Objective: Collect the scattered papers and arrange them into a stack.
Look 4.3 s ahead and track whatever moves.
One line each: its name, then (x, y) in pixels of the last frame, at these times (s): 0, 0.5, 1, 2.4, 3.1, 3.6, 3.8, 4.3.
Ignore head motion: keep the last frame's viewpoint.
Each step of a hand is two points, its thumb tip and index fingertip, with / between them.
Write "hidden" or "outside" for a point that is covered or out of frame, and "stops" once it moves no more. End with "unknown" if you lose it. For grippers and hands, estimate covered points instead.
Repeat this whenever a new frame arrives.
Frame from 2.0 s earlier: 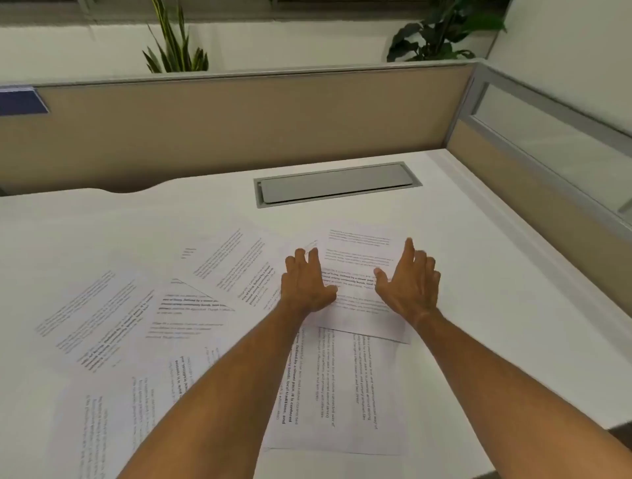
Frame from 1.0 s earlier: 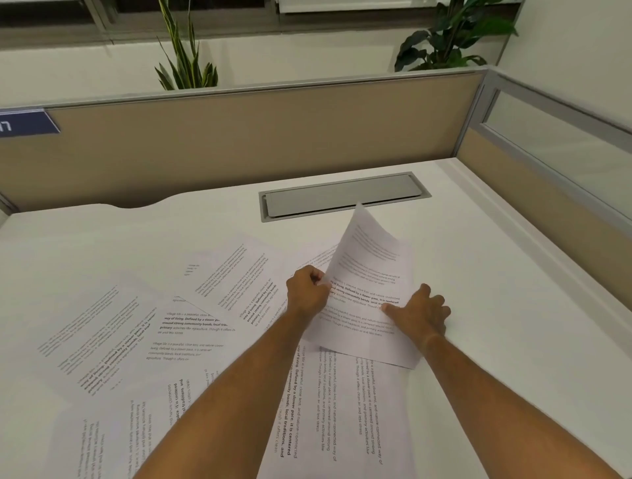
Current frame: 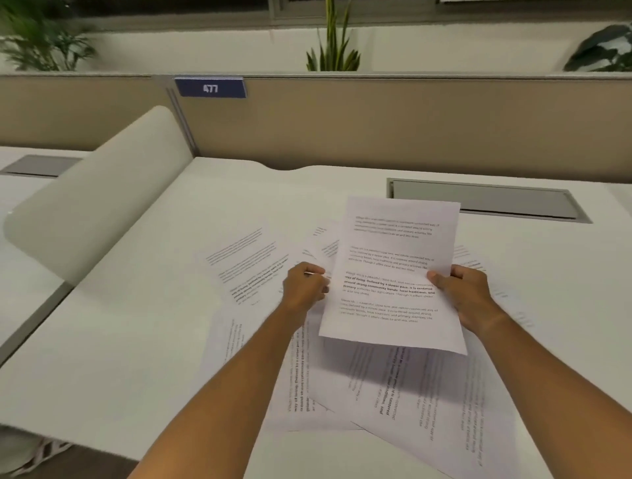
printed paper sheet: (393, 274) (331, 305) (321, 308) (351, 266) (379, 262) (279, 295) (271, 295) (239, 236)
printed paper sheet: (281, 365) (266, 368) (259, 369) (258, 283) (231, 263) (198, 275) (187, 276) hidden
left hand: (325, 284)/(324, 275) (243, 342)/(200, 332) (244, 350)/(216, 342) (254, 246)/(235, 232) (227, 222)/(229, 219) (240, 211)/(243, 231) (241, 231)/(239, 235) (224, 169)/(224, 156)
right hand: (427, 275)/(429, 271) (358, 287)/(356, 281) (348, 287)/(346, 281) (378, 255)/(378, 250) (404, 252)/(403, 246) (307, 268)/(306, 263) (296, 266)/(297, 264) (268, 210)/(274, 203)

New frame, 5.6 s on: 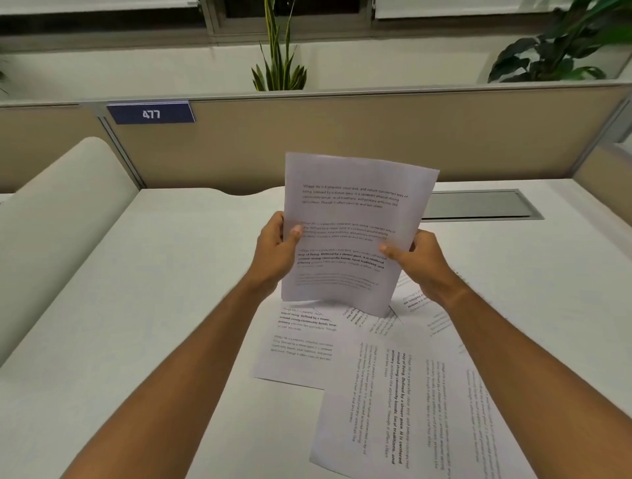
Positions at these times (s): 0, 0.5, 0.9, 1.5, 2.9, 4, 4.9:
printed paper sheet: (348, 235) (400, 262) (423, 261) (422, 261) (374, 307) (340, 226) (359, 235)
printed paper sheet: (370, 316) (370, 316) (340, 274) (330, 273) (304, 297) hidden hidden
left hand: (299, 224)/(302, 223) (294, 236)/(294, 231) (326, 268)/(303, 247) (303, 260)/(298, 257) (327, 229)/(319, 248) (302, 132)/(290, 97) (315, 209)/(312, 194)
right hand: (379, 244)/(379, 230) (440, 261)/(436, 256) (462, 263)/(459, 257) (459, 262)/(456, 256) (412, 292)/(406, 286) (367, 212)/(368, 205) (385, 226)/(389, 211)

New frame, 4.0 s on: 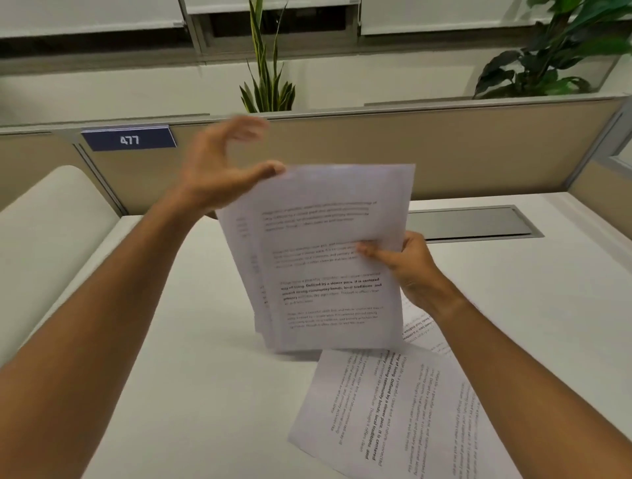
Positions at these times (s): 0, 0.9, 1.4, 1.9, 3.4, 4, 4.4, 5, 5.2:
printed paper sheet: (331, 262) (351, 273) (383, 275) (502, 291) (597, 289) (566, 294) (460, 398) (433, 404) (430, 396)
printed paper sheet: (395, 410) (395, 410) (395, 410) (400, 433) (448, 376) (429, 414) (359, 396) hidden hidden
left hand: (283, 167)/(270, 128) (302, 248)/(299, 229) (329, 247)/(326, 245) (429, 367)/(424, 345) (417, 311)/(404, 298) (430, 323)/(430, 318) (385, 303)/(376, 312) (394, 305)/(399, 309) (394, 300)/(398, 301)
right hand: (360, 247)/(361, 238) (379, 263)/(382, 245) (436, 275)/(436, 271) (576, 312)/(571, 306) outside (628, 320)/(625, 314) (514, 376)/(507, 372) (467, 361)/(475, 342) (457, 352)/(450, 334)

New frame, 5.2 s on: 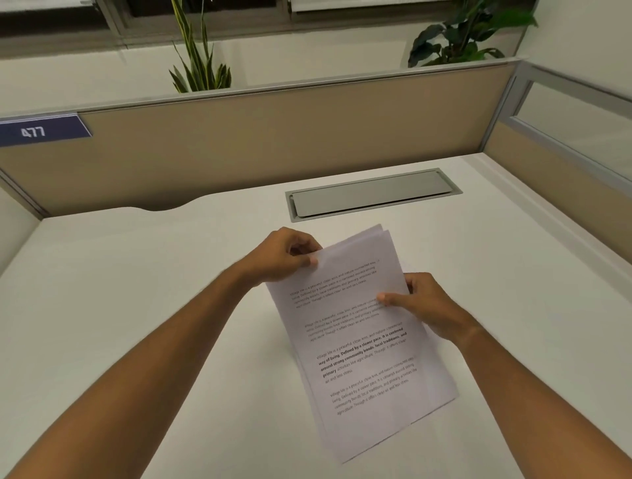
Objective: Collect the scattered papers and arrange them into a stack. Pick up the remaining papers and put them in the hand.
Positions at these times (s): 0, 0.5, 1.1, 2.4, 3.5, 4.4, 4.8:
printed paper sheet: (357, 338) (307, 251) (275, 256) (256, 263) (223, 235) (251, 232) (263, 231)
printed paper sheet: (400, 297) (400, 297) (395, 307) (384, 289) (260, 305) (245, 252) hidden
left hand: (319, 259)/(323, 259) (266, 243)/(262, 225) (237, 253)/(234, 239) (220, 258)/(212, 260) (214, 241)/(211, 243) (221, 239)/(224, 227) (210, 229)/(211, 212)
right hand: (378, 297)/(374, 284) (344, 239)/(345, 227) (410, 299)/(423, 292) (413, 261)/(407, 243) (274, 209)/(278, 206) (267, 166)/(273, 120) (295, 233)/(296, 218)

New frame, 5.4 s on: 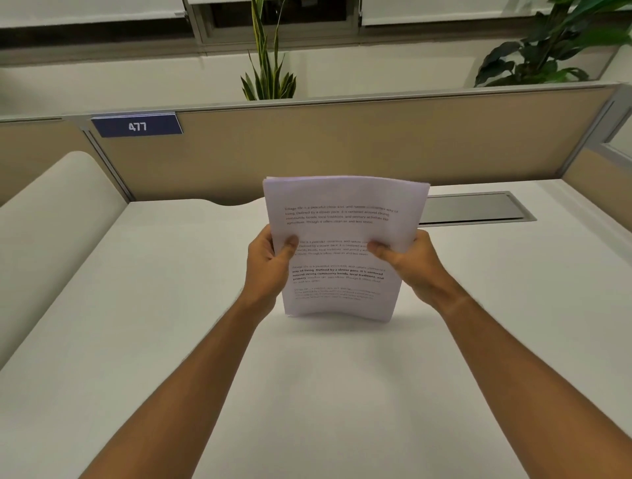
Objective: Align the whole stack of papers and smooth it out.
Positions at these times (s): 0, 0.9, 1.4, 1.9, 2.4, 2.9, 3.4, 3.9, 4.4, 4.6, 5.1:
printed paper sheet: (343, 249) (332, 251) (330, 276) (312, 252) (338, 253) (333, 239) (329, 248) (322, 234) (332, 260) (333, 278) (317, 264)
left hand: (294, 236)/(296, 223) (250, 244)/(249, 240) (263, 273)/(262, 261) (264, 282)/(258, 272) (280, 298)/(278, 279) (282, 248)/(282, 250) (282, 250)/(279, 246) (283, 270)/(279, 258) (254, 268)/(254, 268) (262, 285)/(261, 277) (261, 290)/(261, 287)
right hand: (367, 242)/(370, 231) (405, 249)/(401, 236) (395, 274)/(393, 263) (384, 275)/(384, 282) (380, 253)/(376, 248) (383, 250)/(384, 246) (402, 245)/(405, 238) (387, 271)/(384, 263) (404, 266)/(404, 255) (402, 280)/(400, 266) (409, 268)/(421, 270)

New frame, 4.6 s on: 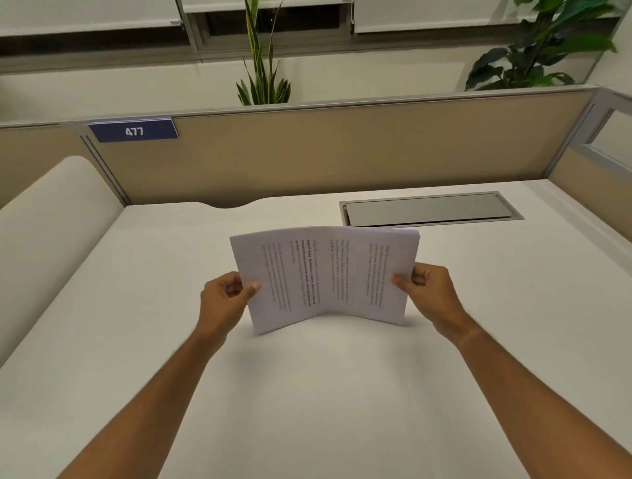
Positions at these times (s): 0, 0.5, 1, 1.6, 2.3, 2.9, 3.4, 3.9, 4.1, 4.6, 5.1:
printed paper sheet: (326, 275) (311, 262) (335, 249) (331, 256) (335, 258) (336, 256) (340, 250) (323, 237) (319, 240) (311, 238) (306, 235)
left hand: (257, 283)/(256, 274) (256, 288)/(256, 284) (274, 300)/(274, 291) (282, 259)/(279, 255) (278, 217)/(261, 187) (279, 242)/(285, 231) (287, 285)/(293, 283) (280, 259)/(284, 259) (280, 258)/(279, 263) (274, 252)/(276, 252) (269, 249)/(271, 250)
right hand: (393, 276)/(391, 263) (400, 264)/(411, 266) (377, 259)/(376, 250) (375, 257)/(374, 246) (385, 210)/(405, 167) (387, 239)/(392, 219) (384, 295)/(382, 292) (367, 259)/(365, 251) (359, 257)/(359, 252) (348, 251)/(349, 247) (340, 247)/(344, 243)

